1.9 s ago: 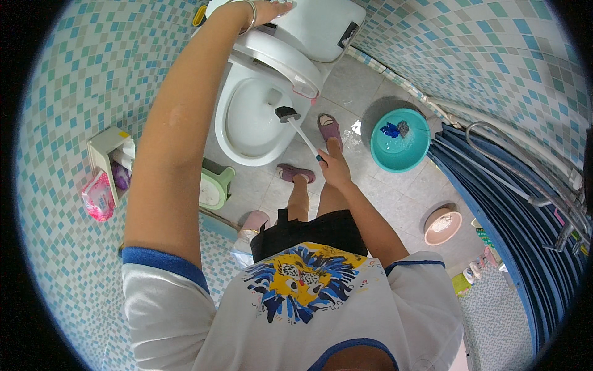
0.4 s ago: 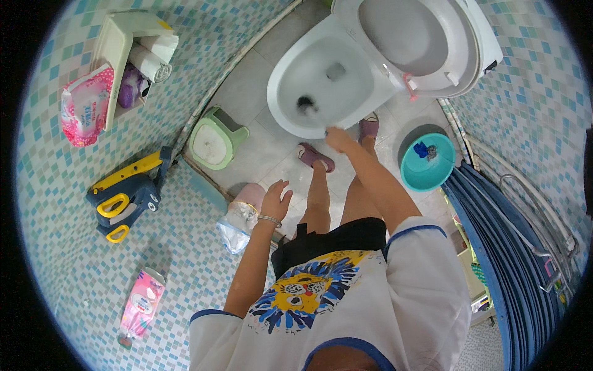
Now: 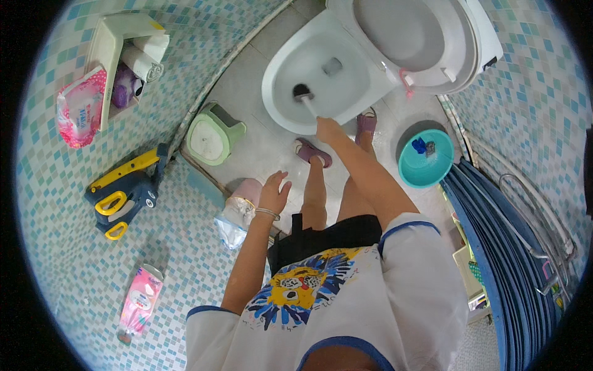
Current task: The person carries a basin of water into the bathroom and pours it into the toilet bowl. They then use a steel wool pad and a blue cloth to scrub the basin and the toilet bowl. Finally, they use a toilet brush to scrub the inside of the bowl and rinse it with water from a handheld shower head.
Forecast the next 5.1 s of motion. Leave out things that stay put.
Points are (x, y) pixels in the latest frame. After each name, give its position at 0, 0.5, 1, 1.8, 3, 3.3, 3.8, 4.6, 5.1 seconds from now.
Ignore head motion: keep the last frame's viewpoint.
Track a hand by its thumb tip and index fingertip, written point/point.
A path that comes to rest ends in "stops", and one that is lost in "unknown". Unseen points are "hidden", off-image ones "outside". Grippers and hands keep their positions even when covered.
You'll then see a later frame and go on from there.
white toilet brush with black head: (310, 107) (318, 99) (327, 89) (308, 126) (342, 42) (345, 58) (305, 143) (359, 146) (349, 126)
right hand: (319, 132)/(318, 125) (328, 115)/(330, 113) (328, 111)/(329, 111) (331, 144)/(329, 142) (363, 82)/(359, 63) (356, 96)/(357, 78) (339, 163)/(326, 149) (392, 177)/(381, 161) (379, 159)/(371, 143)

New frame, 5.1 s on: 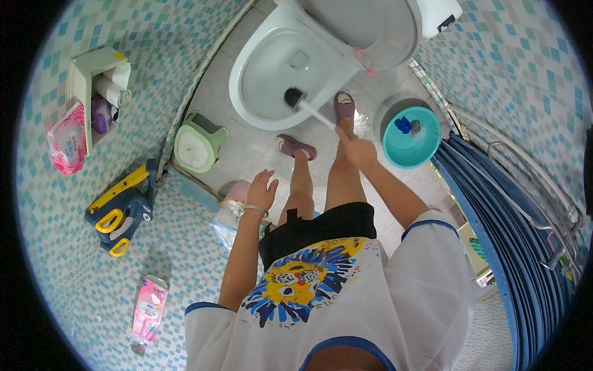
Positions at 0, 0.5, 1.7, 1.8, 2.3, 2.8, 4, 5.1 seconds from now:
white toilet brush with black head: (317, 115) (343, 120) (344, 102) (362, 85) (372, 72) (379, 66) (369, 108) (364, 96)
left hand: (275, 182)/(272, 172) (287, 180)/(283, 171) (343, 153)/(343, 144) (348, 152)/(349, 142) (345, 161)/(346, 150) stops
right hand: (352, 145)/(342, 129) (371, 161)/(367, 145) (357, 119)/(356, 110) (367, 108)/(366, 98) (381, 89)/(380, 83) (376, 80)/(376, 77) (377, 131)/(377, 119) (368, 116)/(369, 107)

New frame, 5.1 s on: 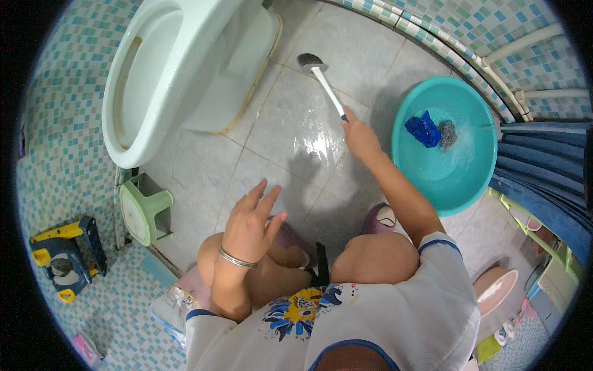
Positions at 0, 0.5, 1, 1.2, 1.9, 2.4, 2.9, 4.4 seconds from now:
white toilet brush with black head: (327, 88) (323, 77) (267, 44) (264, 69) (266, 53) (254, 73) (253, 80) (266, 44)
right hand: (347, 125)/(346, 108) (350, 123)/(349, 106) (284, 82)/(280, 61) (288, 96)/(282, 76) (285, 83)/(285, 63) (260, 99)/(262, 79) (264, 104)/(264, 84) (273, 77)/(275, 60)

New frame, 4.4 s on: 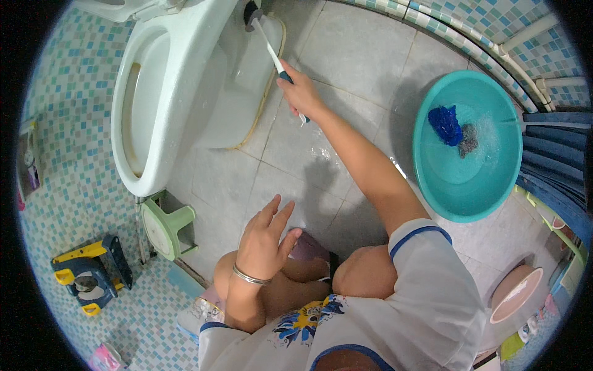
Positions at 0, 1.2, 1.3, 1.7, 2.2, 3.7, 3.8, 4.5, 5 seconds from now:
white toilet brush with black head: (271, 52) (274, 80) (272, 55) (274, 76) (271, 64) (271, 81) (275, 78) (280, 48) (285, 53)
right hand: (282, 87)/(283, 68) (286, 106)/(286, 87) (284, 92)/(285, 72) (285, 97)/(284, 76) (285, 96)/(284, 77) (283, 102)/(282, 84) (287, 100)/(286, 82) (284, 75)/(288, 60) (291, 81)/(295, 67)

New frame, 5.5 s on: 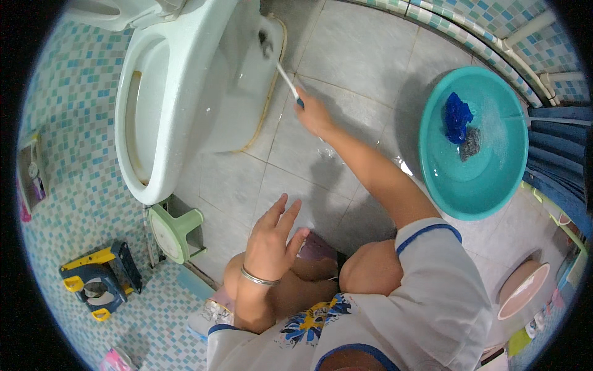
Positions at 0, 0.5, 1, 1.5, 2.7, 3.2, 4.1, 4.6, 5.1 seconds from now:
white toilet brush with black head: (284, 75) (279, 107) (380, 134) (387, 136) (385, 149) (385, 141) (309, 127) (299, 123) (280, 149)
blue cloth: (457, 117) (457, 117) (457, 117) (453, 125) (319, 86) (429, 130) (443, 151) stops
left hand: (302, 233)/(295, 205) (307, 227)/(300, 201) (413, 188)/(421, 156) (444, 135)/(453, 118) (334, 85)/(315, 83) (446, 149)/(444, 142) (315, 252)/(308, 224) (292, 260)/(281, 231) (292, 253)/(281, 224)
right hand: (297, 102)/(299, 83) (302, 130)/(300, 116) (387, 181)/(387, 175) (398, 190)/(401, 179) (398, 192)/(401, 184) (399, 196)/(400, 186) (330, 159)/(324, 142) (324, 141)/(314, 133) (307, 151)/(298, 146)

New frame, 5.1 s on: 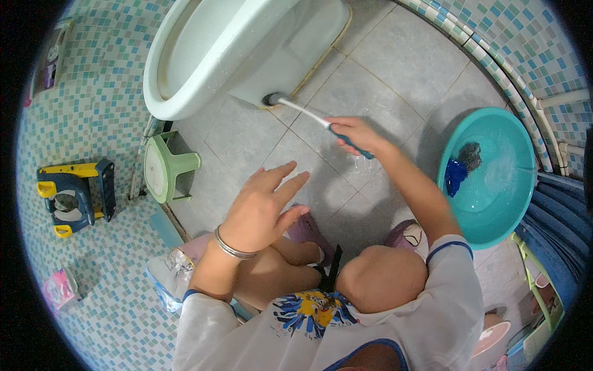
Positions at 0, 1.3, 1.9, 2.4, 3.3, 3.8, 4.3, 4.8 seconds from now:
white toilet brush with black head: (312, 116) (414, 119) (360, 92) (433, 102) hidden hidden hidden hidden
left hand: (305, 210)/(306, 176) (313, 218)/(321, 182) (337, 207)/(346, 178) (364, 224)/(365, 209) unknown
right hand: (338, 127)/(329, 120) (403, 158)/(414, 143) (373, 122)/(375, 108) (438, 148)/(441, 132) unknown

